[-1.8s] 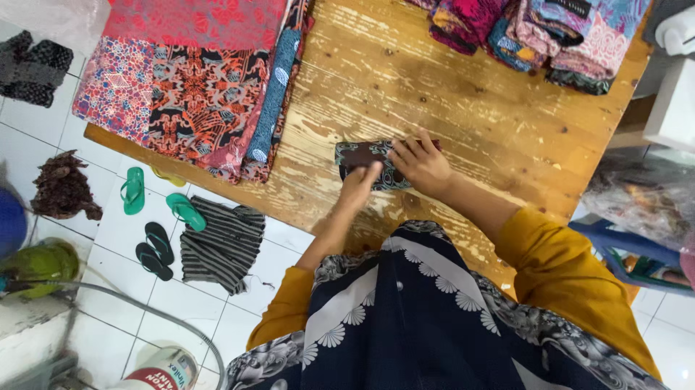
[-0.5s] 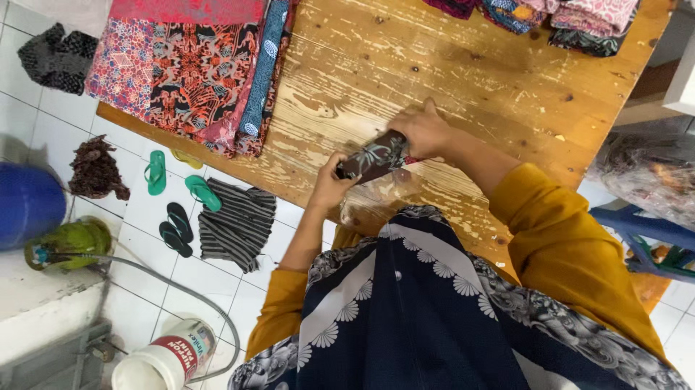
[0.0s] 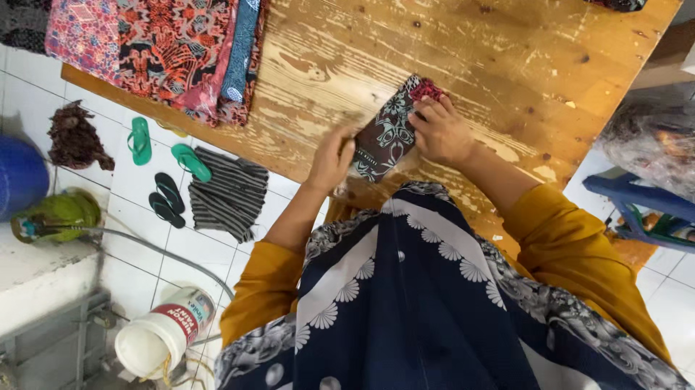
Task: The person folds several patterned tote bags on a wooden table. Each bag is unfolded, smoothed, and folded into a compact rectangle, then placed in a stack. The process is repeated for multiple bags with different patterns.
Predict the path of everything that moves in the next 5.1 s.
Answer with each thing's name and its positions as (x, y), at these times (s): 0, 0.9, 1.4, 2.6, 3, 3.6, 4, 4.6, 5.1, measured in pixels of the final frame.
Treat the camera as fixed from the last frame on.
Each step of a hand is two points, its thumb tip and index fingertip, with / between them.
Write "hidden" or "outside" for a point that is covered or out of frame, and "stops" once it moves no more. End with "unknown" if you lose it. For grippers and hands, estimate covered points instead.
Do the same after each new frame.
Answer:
dark brown floral folded bag: (389, 130) (400, 157) (407, 161) (428, 126) (444, 73) (485, 6) outside outside outside
left hand: (354, 146)/(356, 129) (380, 167)/(368, 151) (371, 154)/(377, 144) (417, 72)/(413, 35) (412, 133)/(426, 74) (448, 72)/(428, 19) outside outside (406, 12)/outside
right hand: (420, 139)/(412, 121) (428, 158)/(433, 147) (441, 148)/(434, 138) (429, 140)/(427, 123) (452, 66)/(472, 56) outside outside outside outside

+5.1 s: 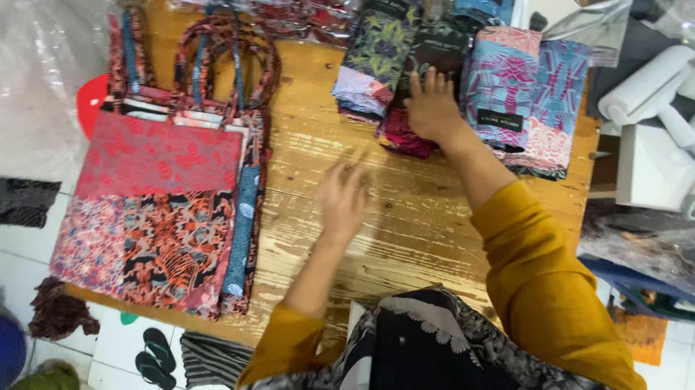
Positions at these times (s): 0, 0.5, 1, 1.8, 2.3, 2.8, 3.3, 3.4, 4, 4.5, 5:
red and orange patchwork tote bag: (152, 206) (152, 206) (152, 206) (181, 205) (266, 246) (392, 285) (407, 321) (410, 321) (389, 261) stops
left hand: (361, 190)/(355, 161) (272, 245)/(270, 225) (216, 293)/(206, 281) (208, 276)/(210, 277) (195, 289)/(200, 275) (247, 325)/(230, 322) (325, 202)/(313, 186) (320, 200)/(310, 186) (309, 232)/(308, 209) (313, 204)/(297, 181) (331, 325)/(325, 291)
right hand: (404, 103)/(414, 72) (421, 101)/(426, 82) (271, 224)/(268, 210) (253, 186)/(258, 181) (392, 227)/(386, 221) (499, 270)/(511, 264) (480, 211)/(483, 205) (486, 204)/(487, 200) (460, 278)/(459, 254) (423, 297)/(431, 268) (441, 327)/(445, 297)

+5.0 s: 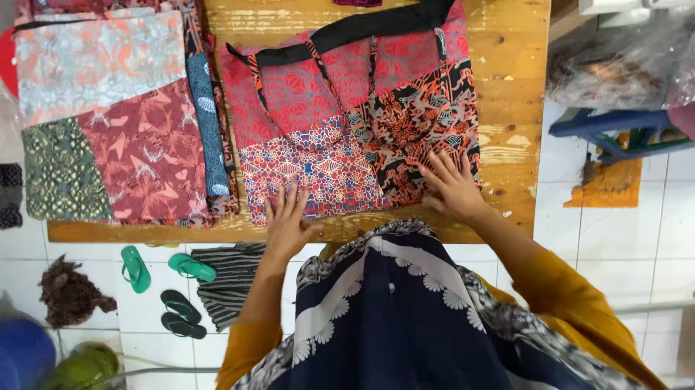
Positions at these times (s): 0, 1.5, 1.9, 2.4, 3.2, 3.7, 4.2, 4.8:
red and orange patchwork tote bag: (353, 121) (378, 171) (368, 156) (378, 155) (330, 137) (337, 121) (338, 132) (313, 128)
left hand: (318, 219)/(304, 188) (286, 175)/(286, 173) (284, 161)/(271, 146) (273, 169)/(271, 172) (324, 218)/(330, 213) (270, 140)/(268, 137) (274, 108)/(257, 94) (268, 89)/(264, 85)
right hand: (423, 192)/(422, 161) (450, 115)/(445, 105) (433, 100)/(436, 79) (468, 91)/(470, 88) (328, 140)/(319, 114) (314, 160)/(307, 128) (307, 125)/(300, 106) (297, 146)/(290, 119)

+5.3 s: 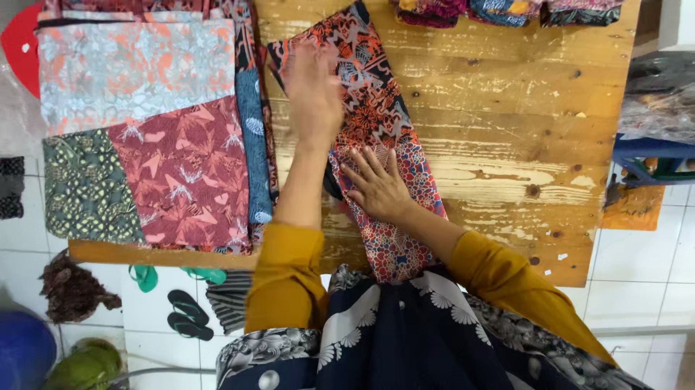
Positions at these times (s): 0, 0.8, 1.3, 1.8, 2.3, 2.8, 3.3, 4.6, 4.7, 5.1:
red and orange patchwork tote bag: (367, 143) (365, 150) (364, 141) (372, 129) (385, 126) (381, 129) (384, 134) (396, 136) (388, 136) (387, 148)
left hand: (332, 72)/(326, 39) (360, 186)/(353, 161) (360, 232)/(357, 231) (391, 252)/(384, 219) (369, 242)/(375, 234) (370, 225)/(366, 217) (367, 209)/(360, 197) (378, 224)/(371, 203) (377, 213)/(369, 201) (362, 207)/(359, 205)
right hand: (350, 195)/(345, 165) (388, 213)/(377, 184) (408, 207)/(390, 197) (414, 233)/(394, 211) (438, 203)/(439, 199) (444, 211)/(443, 202) (444, 183)/(442, 182) (452, 188)/(447, 178) (449, 184)/(447, 173) (441, 173)/(446, 165)

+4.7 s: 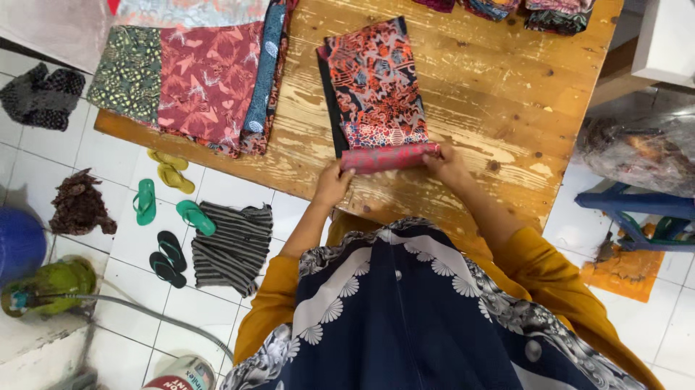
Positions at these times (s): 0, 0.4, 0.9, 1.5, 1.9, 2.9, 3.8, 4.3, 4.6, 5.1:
red and orange patchwork tote bag: (376, 100) (374, 112) (366, 100) (378, 128) (373, 145) (380, 146) (381, 160) (379, 162) (389, 165) (388, 174)
left hand: (355, 168)/(350, 157) (344, 162)/(342, 164) (362, 166)/(361, 138) (362, 164)/(379, 109) (362, 170)/(365, 129) (366, 147)/(366, 135) (350, 172)/(323, 159) (366, 177)/(356, 158) (358, 182)/(360, 175) (372, 187)/(361, 175)
right hand: (423, 155)/(423, 146) (415, 138)/(421, 135) (402, 146)/(393, 125) (385, 76)/(374, 60) (387, 120)/(366, 105) (401, 120)/(393, 98) (406, 184)/(400, 155) (418, 156)/(408, 134) (418, 160)/(413, 146) (410, 143)/(393, 126)

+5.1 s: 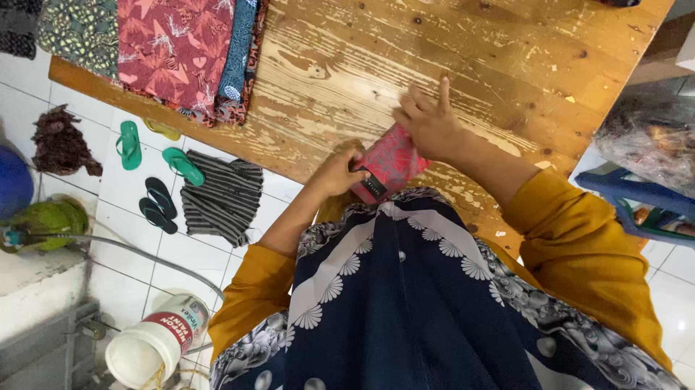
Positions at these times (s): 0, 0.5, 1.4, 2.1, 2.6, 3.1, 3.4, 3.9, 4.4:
red and orange patchwork tote bag: (389, 163) (416, 178) (424, 186) (401, 90) outside outside outside outside outside
pale blue, maroon and green patchwork tote bag: (141, 32) (141, 32) (141, 32) (141, 32) (141, 32) (141, 32) (141, 32) (141, 32) outside
left hand: (370, 176)/(360, 161) (379, 183)/(388, 178) (409, 161)/(408, 142) (382, 135)/(393, 102) outside outside outside (257, 7)/outside (223, 104)/(202, 104)
right hand: (418, 135)/(402, 113) (437, 174)/(439, 159) (427, 195)/(427, 182) (421, 57)/(428, 43) outside outside outside outside outside

